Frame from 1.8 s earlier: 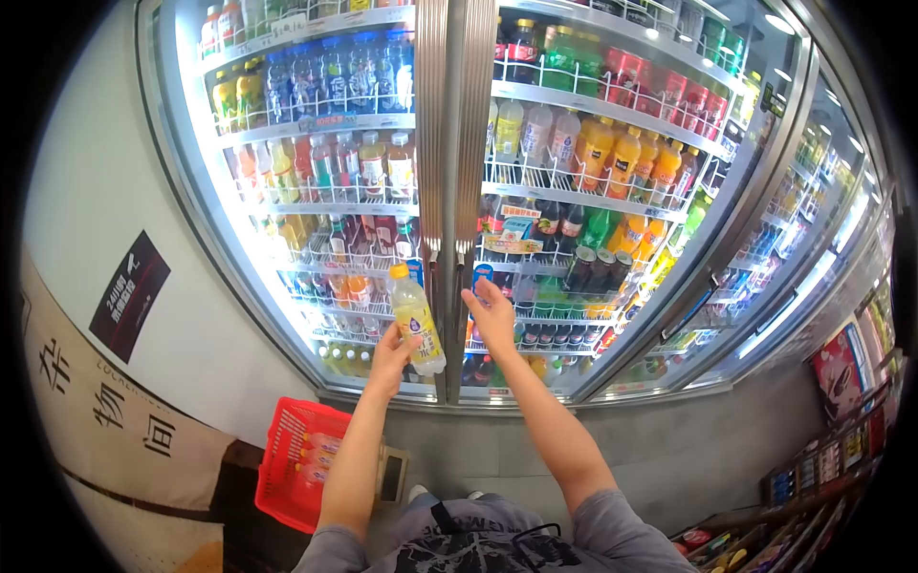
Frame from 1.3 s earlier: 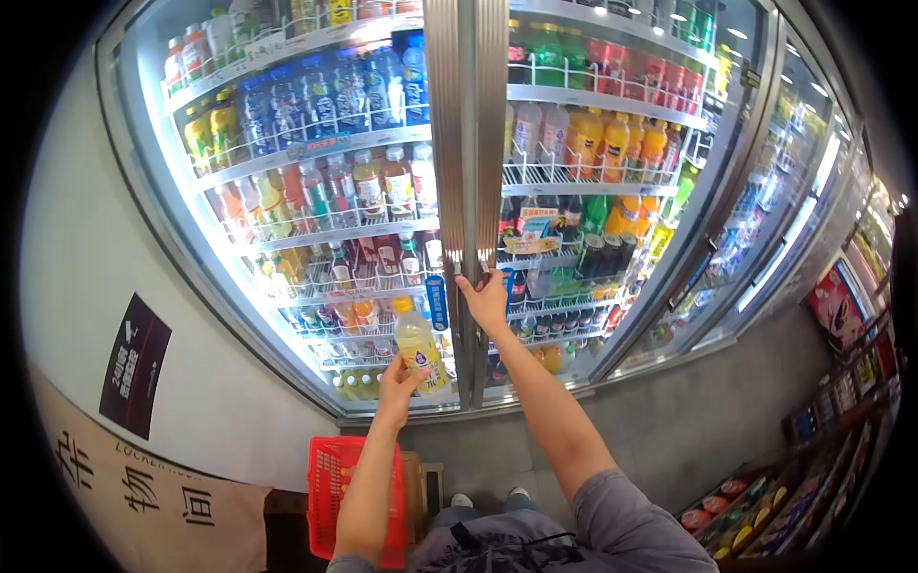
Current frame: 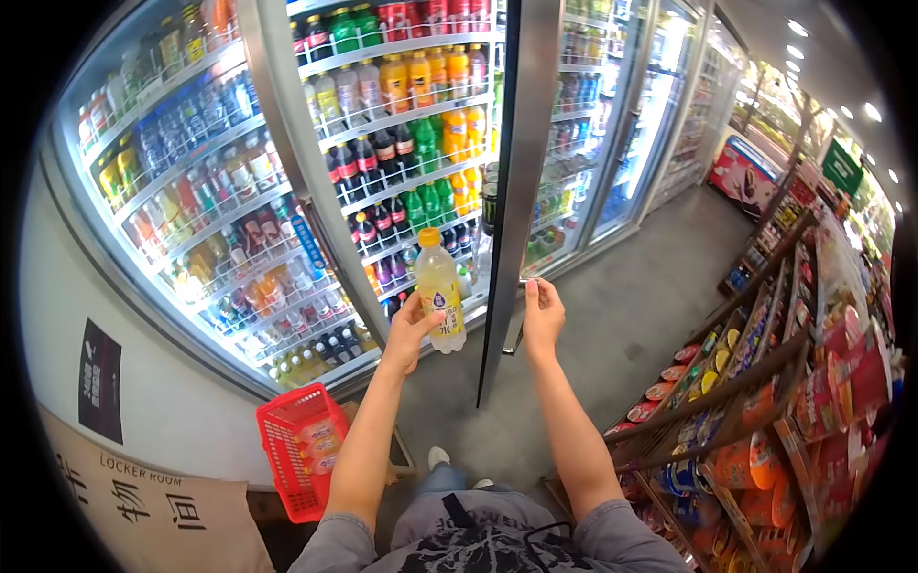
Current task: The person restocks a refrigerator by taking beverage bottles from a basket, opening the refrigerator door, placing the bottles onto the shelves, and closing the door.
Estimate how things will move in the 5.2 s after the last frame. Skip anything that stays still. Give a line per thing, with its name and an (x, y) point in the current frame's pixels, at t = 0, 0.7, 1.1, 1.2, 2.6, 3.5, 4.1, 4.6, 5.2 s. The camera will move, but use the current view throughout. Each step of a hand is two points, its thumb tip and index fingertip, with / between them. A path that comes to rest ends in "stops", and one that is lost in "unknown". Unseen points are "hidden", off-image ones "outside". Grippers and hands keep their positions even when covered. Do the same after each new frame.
yellow-label drink bottle: (439, 291) (472, 222) (397, 145) (388, 125) (350, 85) (355, 74) (329, 86) (327, 91) (326, 98)
glass refrigerator door: (519, 193) (518, 36) stops
left hand: (443, 315)/(436, 288) (466, 245)/(471, 236) (391, 152)/(393, 150) (383, 133)/(383, 129) (351, 94)/(341, 92) (349, 93)/(345, 78) (329, 102)/(320, 100) (332, 114)/(319, 101) (367, 164)/(350, 149)
right hand: (532, 281)/(532, 280) (477, 235)/(486, 217) (401, 151)/(410, 138) (393, 133)/(402, 119) (354, 89)/(362, 80) (347, 84)/(360, 75) (330, 97)/(336, 84) (338, 106)/(340, 88) (378, 148)/(377, 138)

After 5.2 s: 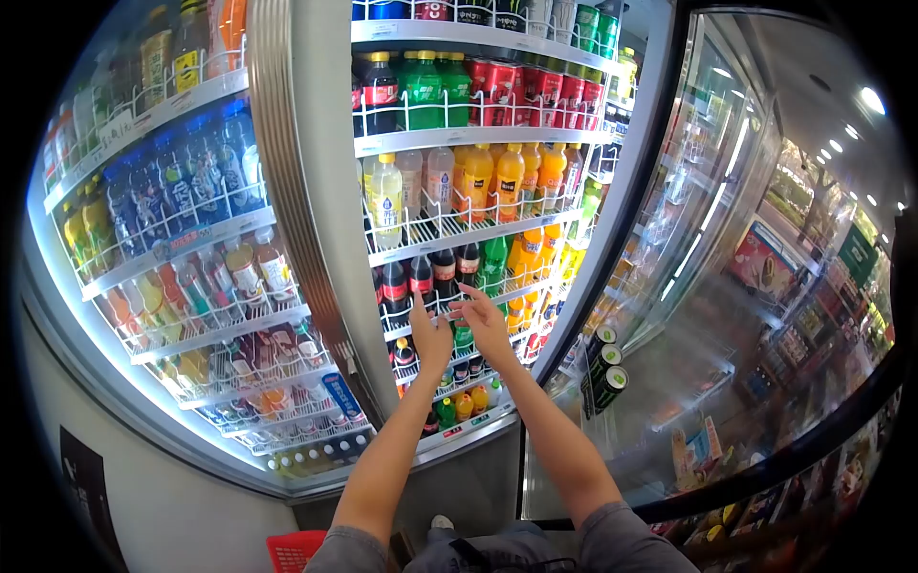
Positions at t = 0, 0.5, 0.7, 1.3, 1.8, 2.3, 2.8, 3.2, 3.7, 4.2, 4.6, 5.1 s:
yellow-label drink bottle: hidden outside outside outside outside outside outside outside outside outside outside (329, 542)
left hand: (440, 318)/(416, 289) (413, 448)/(394, 422) (339, 510)/(317, 488) (210, 564)/(209, 546) outside outside outside outside outside outside outside (345, 560)/(321, 541)
right hand: (465, 309)/(461, 287) (478, 384)/(461, 365) (425, 434)/(401, 420) (237, 508)/(221, 516) (209, 550)/(210, 557) outside (318, 570)/(319, 570) outside/(332, 568) outside outside outside (349, 552)/(331, 528)

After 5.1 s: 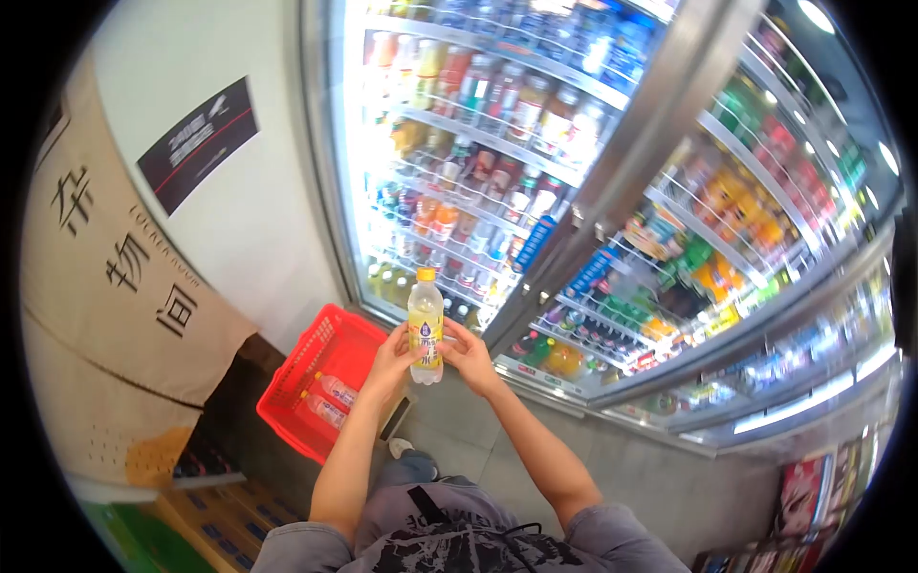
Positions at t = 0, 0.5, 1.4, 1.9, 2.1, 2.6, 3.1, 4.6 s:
yellow-label drink bottle: (426, 327) (533, 324) (551, 239) (534, 264) (548, 302) (600, 418) (675, 497) (697, 209)
glass refrigerator door: (696, 265) (696, 265) (713, 247) (715, 255) (721, 269) (716, 354) (750, 467) (845, 372)
left hand: (426, 349)/(416, 323) (540, 353)/(535, 323) (548, 264)/(551, 235) (535, 294)/(535, 261) (545, 340)/(546, 302) (585, 461)/(598, 418) (653, 530)/(676, 495) (688, 228)/(685, 201)
right hand: (439, 346)/(441, 318) (552, 350)/(558, 322) (576, 231)/(587, 253) (594, 283)/(585, 304) (601, 338)/(599, 349) (639, 485)/(636, 485) outside (698, 211)/(716, 206)

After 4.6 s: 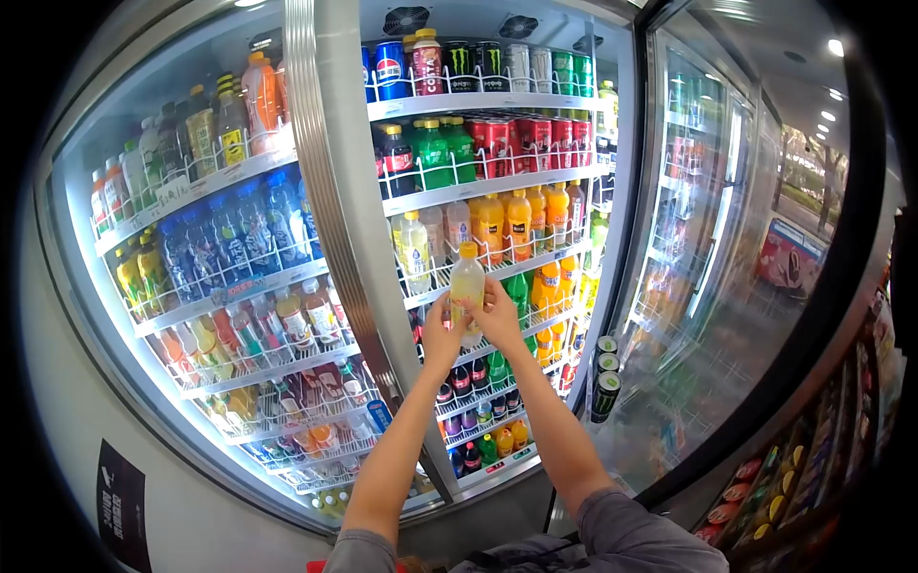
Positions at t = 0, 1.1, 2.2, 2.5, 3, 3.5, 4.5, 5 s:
yellow-label drink bottle: (466, 292) (419, 224) (416, 248) stops
left hand: (470, 318)/(452, 297) (417, 250)/(391, 236) (440, 298)/(412, 283) (468, 345)/(451, 330) (401, 476)/(383, 458) outside/(269, 570) outside outside
right hand: (463, 302)/(478, 274) (415, 242)/(424, 214) (454, 286)/(451, 279) (502, 329)/(495, 320) (452, 410)/(436, 392) (301, 540)/(288, 527) outside outside

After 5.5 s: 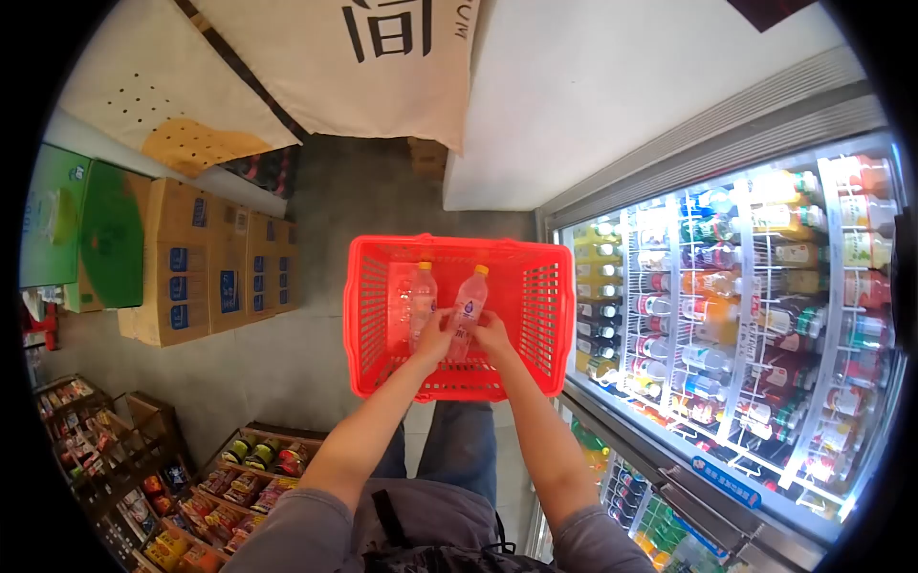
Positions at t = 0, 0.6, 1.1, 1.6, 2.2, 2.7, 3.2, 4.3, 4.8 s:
pale pink-label drink bottle: (466, 312) (559, 382) (650, 546) outside (725, 549) (715, 552) (707, 562) outside outside
glass refrigerator door: (674, 530) (674, 530) (674, 530) (674, 530) outside outside outside outside hidden
left hand: (457, 320)/(455, 310) (554, 409)/(559, 366) outside/(663, 538) outside/(671, 572) (724, 566)/(738, 536) (717, 564)/(730, 541) outside/(722, 549) outside outside
right hand: (463, 323)/(474, 314) (556, 413)/(579, 380) (633, 568)/(661, 545) outside (744, 557)/(731, 553) (747, 550)/(727, 554) outside outside outside

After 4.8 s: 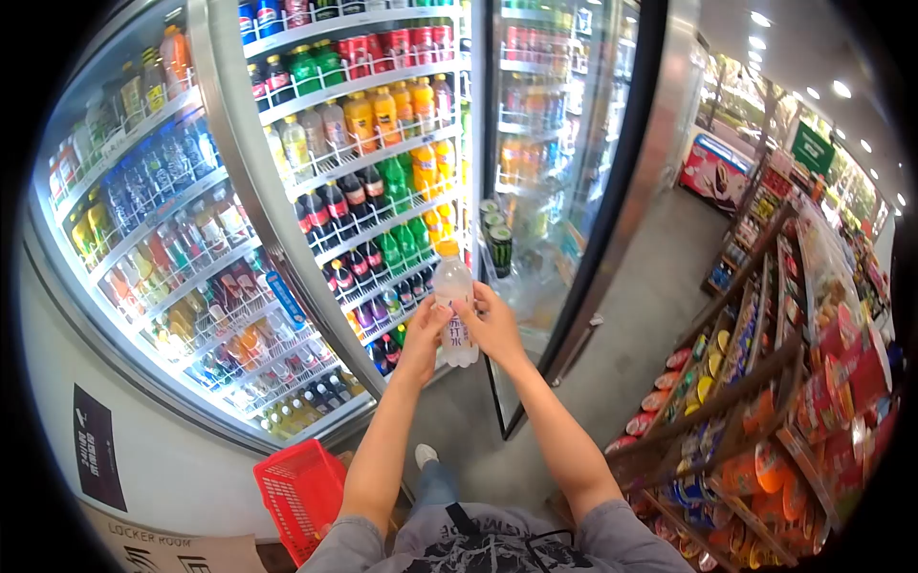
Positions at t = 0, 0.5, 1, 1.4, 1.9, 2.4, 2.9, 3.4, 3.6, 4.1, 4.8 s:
pale pink-label drink bottle: (455, 305) (357, 170) (329, 117) (319, 114) (316, 130) (319, 137) (319, 137) (319, 137) (319, 137) (319, 137) hidden
left hand: (446, 310)/(443, 294) (353, 177)/(352, 164) (328, 129)/(321, 118) (318, 127)/(311, 122) (317, 154)/(309, 141) (335, 175)/(326, 165) (347, 203)/(347, 192) (277, 320)/(273, 308) (250, 383)/(247, 374) (188, 435)/(187, 424) (202, 512)/(200, 507)
right hand: (457, 304)/(466, 283) (357, 170)/(367, 151) (332, 121)/(335, 105) (320, 125)/(326, 109) (317, 136)/(326, 121) (355, 173)/(357, 167) (392, 178)/(391, 172) (356, 225)/(347, 219) (326, 270)/(314, 268) (233, 351)/(225, 354) (190, 415)/(190, 433)

